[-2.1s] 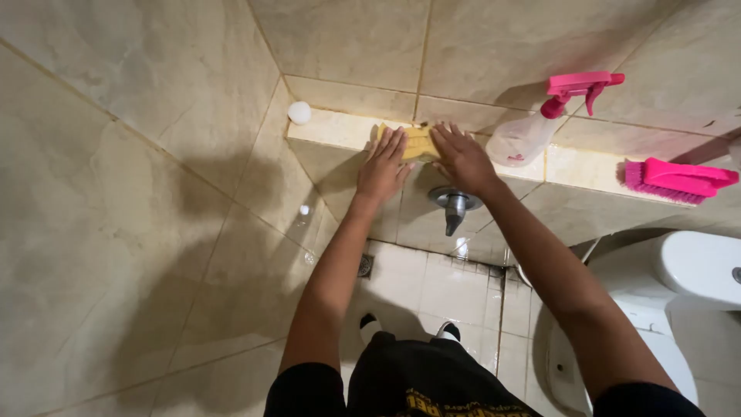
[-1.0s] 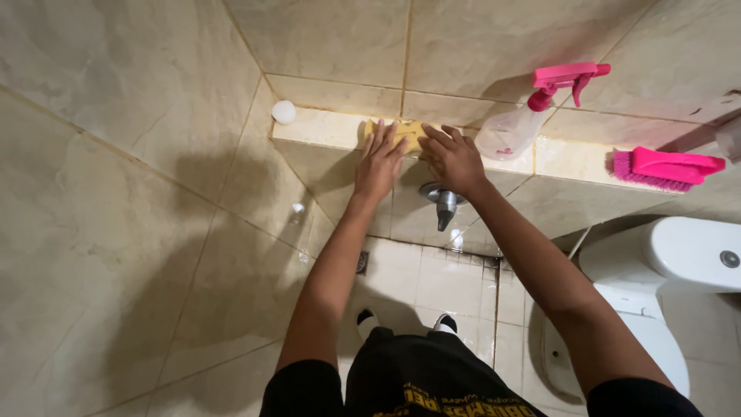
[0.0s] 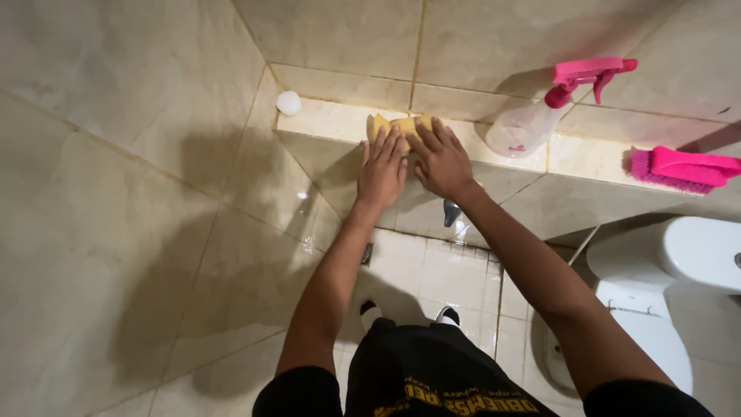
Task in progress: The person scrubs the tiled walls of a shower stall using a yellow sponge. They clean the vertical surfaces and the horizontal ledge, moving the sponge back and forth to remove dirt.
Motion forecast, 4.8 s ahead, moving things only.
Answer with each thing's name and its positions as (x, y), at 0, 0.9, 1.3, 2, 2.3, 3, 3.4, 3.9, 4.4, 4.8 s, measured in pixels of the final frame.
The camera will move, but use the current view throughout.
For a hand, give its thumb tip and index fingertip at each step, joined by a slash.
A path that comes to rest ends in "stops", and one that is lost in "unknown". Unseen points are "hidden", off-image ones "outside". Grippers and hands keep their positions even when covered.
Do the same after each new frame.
yellow sponge: (403, 129) (406, 132) (408, 135) outside outside outside outside outside outside outside
left hand: (405, 162)/(403, 134) (411, 152)/(399, 112) (404, 145)/(403, 110) outside outside outside outside outside outside (409, 21)/outside
right hand: (418, 166)/(408, 133) (420, 154)/(404, 116) (420, 148)/(406, 113) outside outside outside outside outside outside outside

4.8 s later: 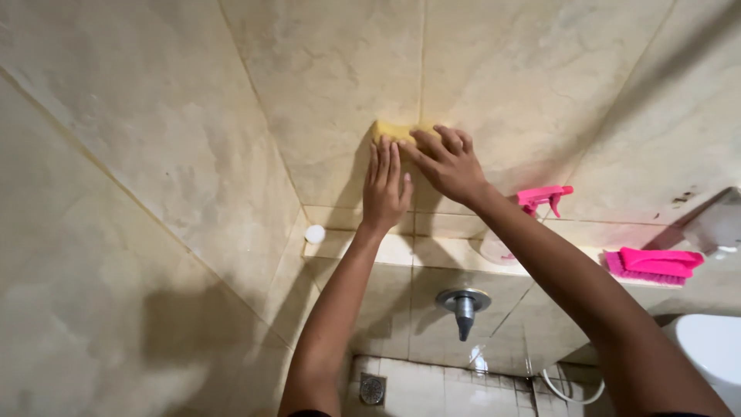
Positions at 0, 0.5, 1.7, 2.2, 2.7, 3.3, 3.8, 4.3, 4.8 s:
yellow sponge: (405, 134) (483, 55) (535, 94) (541, 134) (542, 126) (512, 101) (449, 150) (466, 82) (441, 183)
left hand: (405, 172)/(392, 142) (486, 105)/(478, 56) (535, 136)/(532, 93) (533, 171)/(537, 141) (545, 165)/(538, 126) (510, 138)/(504, 98) (451, 181)/(439, 151) (466, 111)/(450, 67) (438, 213)/(425, 180)
right hand: (421, 156)/(402, 140) (494, 95)/(494, 64) (544, 123)/(542, 101) (558, 168)/(550, 145) (559, 153)/(548, 131) (518, 129)/(519, 106) (465, 179)/(451, 159) (490, 113)/(478, 80) (455, 205)/(441, 187)

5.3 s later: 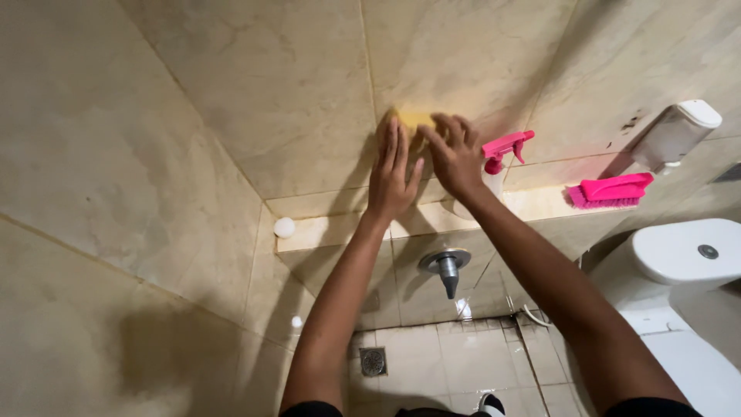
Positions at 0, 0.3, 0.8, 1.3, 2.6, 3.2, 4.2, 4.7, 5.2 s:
yellow sponge: (415, 122) (421, 119) (416, 168) (355, 17) outside outside (285, 132) (300, 166) (325, 170)
left hand: (421, 158)/(401, 123) (424, 156)/(406, 121) (419, 202)/(405, 172) (373, 69)/(338, 24) (339, 27)/outside (237, 33)/outside (293, 159)/(263, 133) (307, 187)/(282, 168) (338, 194)/(307, 172)
right hand: (432, 145)/(422, 127) (435, 145)/(427, 124) (433, 186)/(422, 171) (394, 54)/(374, 25) (353, 18)/outside (258, 30)/outside (314, 148)/(289, 136) (327, 181)/(305, 170) (349, 187)/(331, 173)

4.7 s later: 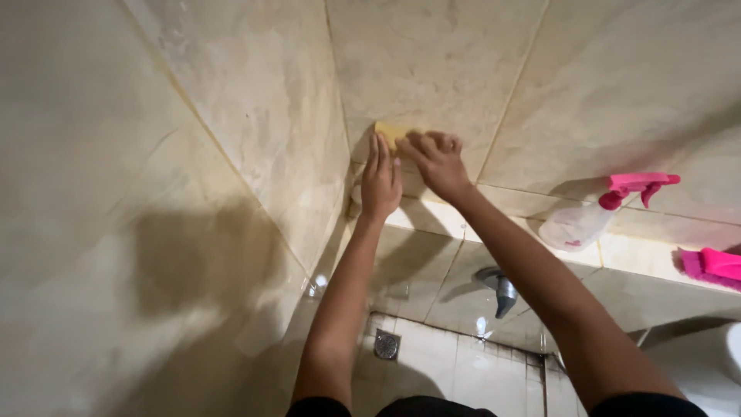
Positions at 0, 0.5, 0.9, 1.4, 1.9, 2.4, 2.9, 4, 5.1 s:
yellow sponge: (398, 136) (421, 146) (461, 58) (443, 155) (459, 147) (498, 83) (457, 180) (467, 157) (587, 54)
left hand: (398, 158)/(381, 132) (426, 174)/(404, 143) (458, 83)/(443, 39) (437, 174)/(429, 147) (458, 171)/(443, 138) (491, 113)/(486, 70) (451, 202)/(446, 175) (462, 184)/(454, 152) (570, 92)/(568, 43)
right hand: (419, 158)/(402, 140) (438, 171)/(425, 151) (478, 84)/(468, 57) (459, 177)/(445, 159) (476, 165)/(462, 146) (515, 111)/(510, 82) (473, 201)/(459, 180) (484, 176)/(472, 157) (608, 76)/(615, 43)

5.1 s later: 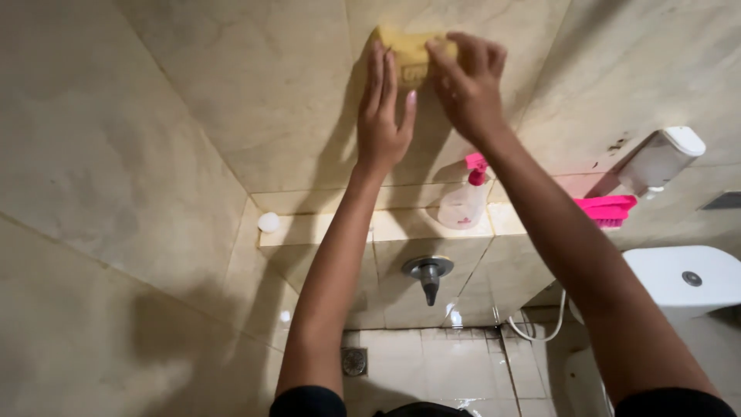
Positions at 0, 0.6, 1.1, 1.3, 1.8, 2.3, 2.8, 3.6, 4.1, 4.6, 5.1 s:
yellow sponge: (413, 56) (371, 175) (356, 114) (350, 121) (347, 188) (363, 220) (382, 223) (383, 226) (387, 225) (365, 221) (323, 221)
left hand: (411, 90)/(389, 50) (372, 199)/(354, 177) (358, 145)/(332, 110) (350, 146)/(328, 115) (351, 210)/(335, 186) (363, 233)/(353, 208) (385, 249)/(380, 218) (387, 248)/(375, 221) (392, 242)/(377, 222) (384, 243)/(375, 220) (338, 240)/(332, 221)
right hand: (441, 70)/(431, 43) (393, 191)/(377, 173) (380, 132)/(366, 109) (370, 136)/(359, 116) (369, 206)/(354, 186) (381, 226)/(371, 206) (397, 248)/(392, 218) (402, 246)/(393, 223) (403, 251)/(396, 223) (386, 255)/(381, 220) (341, 256)/(336, 220)

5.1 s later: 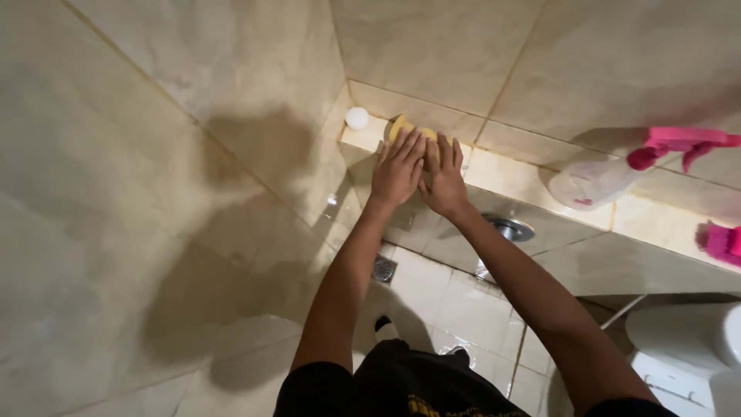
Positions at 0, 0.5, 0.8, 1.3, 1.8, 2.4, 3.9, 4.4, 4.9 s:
yellow sponge: (417, 136) (395, 127) (405, 133) (465, 152) (477, 158) stops
clear spray bottle with pink trigger: (608, 176) (608, 176) (608, 176) (608, 176) (608, 176) (601, 178) (679, 200) stops
left hand: (421, 161)/(423, 137) (404, 152)/(405, 128) (413, 155)/(411, 131) (471, 175)/(470, 149) (485, 181)/(477, 149) (564, 213)/(556, 170) (616, 225)/(629, 190) (620, 226)/(636, 189) (589, 230)/(601, 191)
right hand: (418, 178)/(429, 139) (406, 159)/(411, 133) (419, 161)/(420, 136) (477, 181)/(480, 155) (492, 209)/(497, 176) (565, 223)/(612, 198) (633, 237)/(700, 211) (633, 244)/(698, 215) (600, 253)/(639, 223)

